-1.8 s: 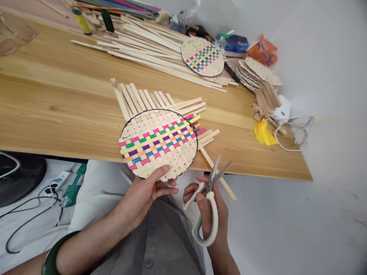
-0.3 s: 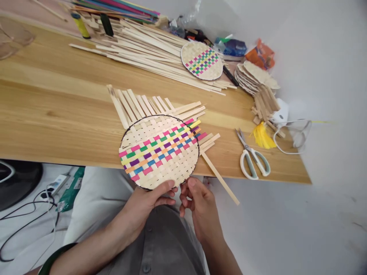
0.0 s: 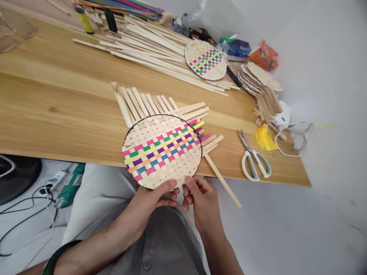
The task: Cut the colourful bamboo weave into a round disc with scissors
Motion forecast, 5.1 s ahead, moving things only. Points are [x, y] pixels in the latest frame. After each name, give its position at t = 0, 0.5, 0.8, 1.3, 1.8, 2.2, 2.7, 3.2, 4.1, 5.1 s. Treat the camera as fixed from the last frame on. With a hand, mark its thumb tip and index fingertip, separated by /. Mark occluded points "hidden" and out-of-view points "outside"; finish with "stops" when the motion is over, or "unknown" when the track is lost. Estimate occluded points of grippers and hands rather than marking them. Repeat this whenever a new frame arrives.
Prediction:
round bamboo weave with coloured stripes and black outline: [163, 152] [162, 151] [162, 152] [162, 152] [161, 153] [161, 153] [156, 156] [155, 160] [156, 162] [152, 165]
white-handled scissors: [249, 150] [249, 150] [249, 150] [249, 150] [256, 157] [288, 190] [209, 192] [197, 186] [194, 181] [193, 184]
left hand: [178, 180]/[177, 180] [180, 180]/[176, 180] [174, 176]/[173, 177] [164, 172]/[167, 171] [170, 174]/[168, 170] [173, 174]/[169, 170] [172, 179]/[166, 175] [169, 185]/[165, 181] [168, 185]/[168, 183] [166, 188]/[164, 183]
right hand: [186, 175]/[186, 191] [193, 172]/[184, 188] [219, 182]/[210, 187] [255, 170]/[254, 163] [254, 172]/[253, 159] [265, 196]/[250, 178] [199, 202]/[198, 193] [193, 191]/[189, 188] [193, 185]/[187, 188] [189, 183]/[192, 199]

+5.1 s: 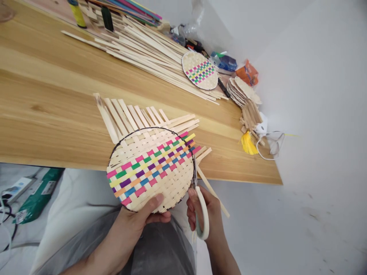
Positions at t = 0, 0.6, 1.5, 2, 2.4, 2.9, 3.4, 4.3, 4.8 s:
round bamboo weave with coloured stripes and black outline: [150, 170] [150, 175] [146, 174] [144, 180] [143, 180] [142, 180] [143, 184] [140, 184] [144, 190]
left hand: [166, 193]/[161, 187] [164, 200]/[161, 194] [158, 197]/[155, 188] [152, 204]/[154, 201] [152, 204]/[152, 200] [151, 205]/[152, 203] [151, 208]/[151, 203] [148, 210]/[149, 206] [148, 216]/[150, 213]
right hand: [188, 186]/[190, 201] [190, 187]/[184, 196] [185, 190]/[184, 196] [186, 189]/[185, 200] [185, 192]/[188, 202] [184, 189]/[187, 201] [183, 193]/[185, 198] [181, 192]/[193, 205] [189, 192]/[192, 207]

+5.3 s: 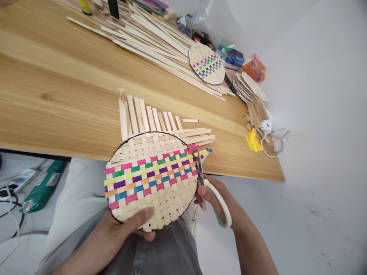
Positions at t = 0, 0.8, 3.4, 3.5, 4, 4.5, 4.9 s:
round bamboo weave with coloured stripes and black outline: [151, 181] [150, 182] [93, 61] [118, 113] [141, 172] [145, 182] [146, 183]
white-handled scissors: [204, 181] [202, 181] [218, 186] [223, 184] [198, 190] [197, 180] [197, 180]
left hand: [155, 205]/[157, 203] [154, 207]/[155, 217] [126, 135]/[113, 132] [133, 149]/[123, 144] [139, 193]/[137, 201] [141, 205]/[140, 216] [145, 209]/[141, 217]
right hand: [198, 185]/[198, 199] [193, 183]/[198, 193] [212, 187]/[206, 182] [217, 187]/[208, 182] [194, 197]/[188, 195] [192, 184]/[191, 193] [190, 183]/[191, 192]

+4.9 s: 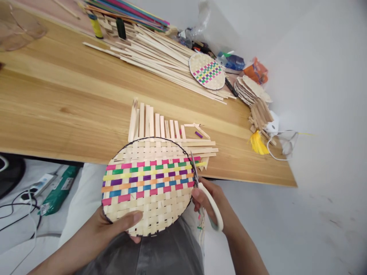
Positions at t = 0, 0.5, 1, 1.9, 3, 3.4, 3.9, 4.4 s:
round bamboo weave with coloured stripes and black outline: [149, 186] [147, 186] [147, 192] [146, 192] [143, 195] [141, 196] [141, 201] [141, 200]
left hand: [147, 212]/[144, 220] [145, 212]/[143, 220] [144, 225]/[142, 227] [136, 218]/[139, 211] unknown
right hand: [190, 187]/[193, 196] [186, 188]/[198, 198] [191, 191]/[191, 199] [186, 188]/[197, 201] [185, 194]/[189, 200] [184, 190]/[197, 205] [186, 200]/[185, 200] [184, 194]/[192, 203]

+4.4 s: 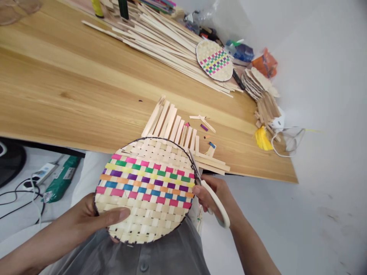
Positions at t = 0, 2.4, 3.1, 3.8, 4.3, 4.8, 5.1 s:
round bamboo weave with coloured stripes and black outline: [145, 190] [148, 194] [149, 196] [147, 194] [145, 194] [139, 184] [138, 174]
white-handled scissors: [200, 181] [201, 181] [204, 183] [201, 180] [199, 181] [194, 186] [193, 182]
left hand: [128, 211]/[139, 198] [132, 215]/[138, 212] [132, 217]/[136, 217] [131, 211]/[138, 210] [123, 211]/[135, 201] [95, 224]/[124, 184] [99, 207]/[112, 193]
right hand: [190, 186]/[197, 195] [189, 187]/[203, 197] [194, 191]/[198, 197] [190, 186]/[199, 194] [187, 184]/[202, 196] [182, 186]/[188, 201] [182, 178]/[187, 196]

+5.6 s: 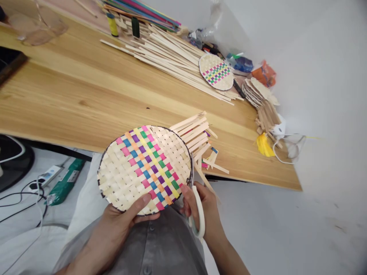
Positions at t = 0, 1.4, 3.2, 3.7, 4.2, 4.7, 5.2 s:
round bamboo weave with coloured stripes and black outline: [144, 170] [144, 172] hidden [143, 145] [145, 156] [144, 157] [148, 160]
white-handled scissors: [193, 186] [196, 181] [222, 202] [220, 203] [218, 203] [193, 191] [191, 178]
right hand: [180, 183]/[186, 200] [184, 180]/[193, 197] [213, 199]/[203, 200] [215, 203]/[202, 201] [206, 207]/[204, 206] [184, 189]/[180, 194] [182, 171]/[180, 186]

